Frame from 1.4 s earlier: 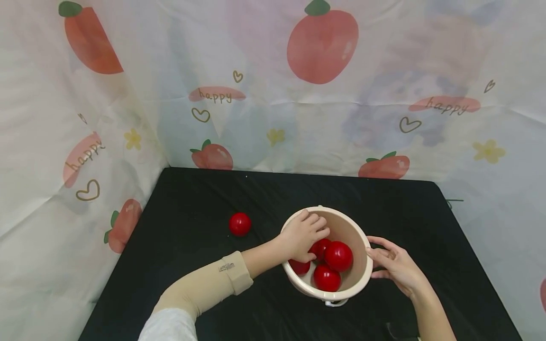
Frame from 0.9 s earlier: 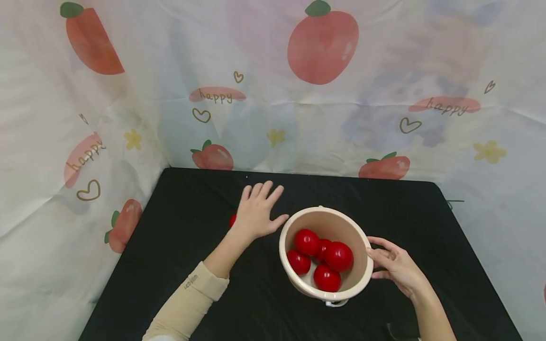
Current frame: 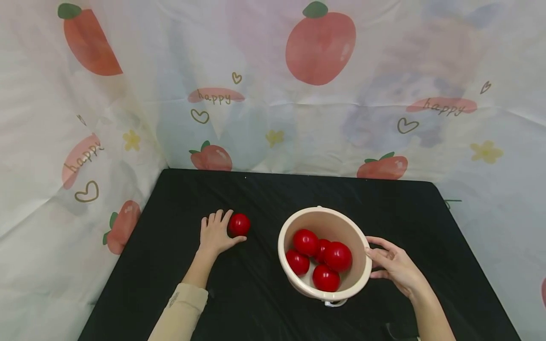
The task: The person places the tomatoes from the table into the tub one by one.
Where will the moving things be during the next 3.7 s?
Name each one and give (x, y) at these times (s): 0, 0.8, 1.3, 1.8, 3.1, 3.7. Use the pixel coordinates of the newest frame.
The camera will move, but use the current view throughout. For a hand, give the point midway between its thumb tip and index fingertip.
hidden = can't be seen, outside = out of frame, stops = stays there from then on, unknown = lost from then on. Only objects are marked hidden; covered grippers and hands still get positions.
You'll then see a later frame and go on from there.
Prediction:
red tomato: (239, 224) (241, 225) (251, 210) (281, 213) (320, 270) (317, 272)
left hand: (249, 222) (252, 223) (262, 209) (290, 212) (327, 268) (320, 267)

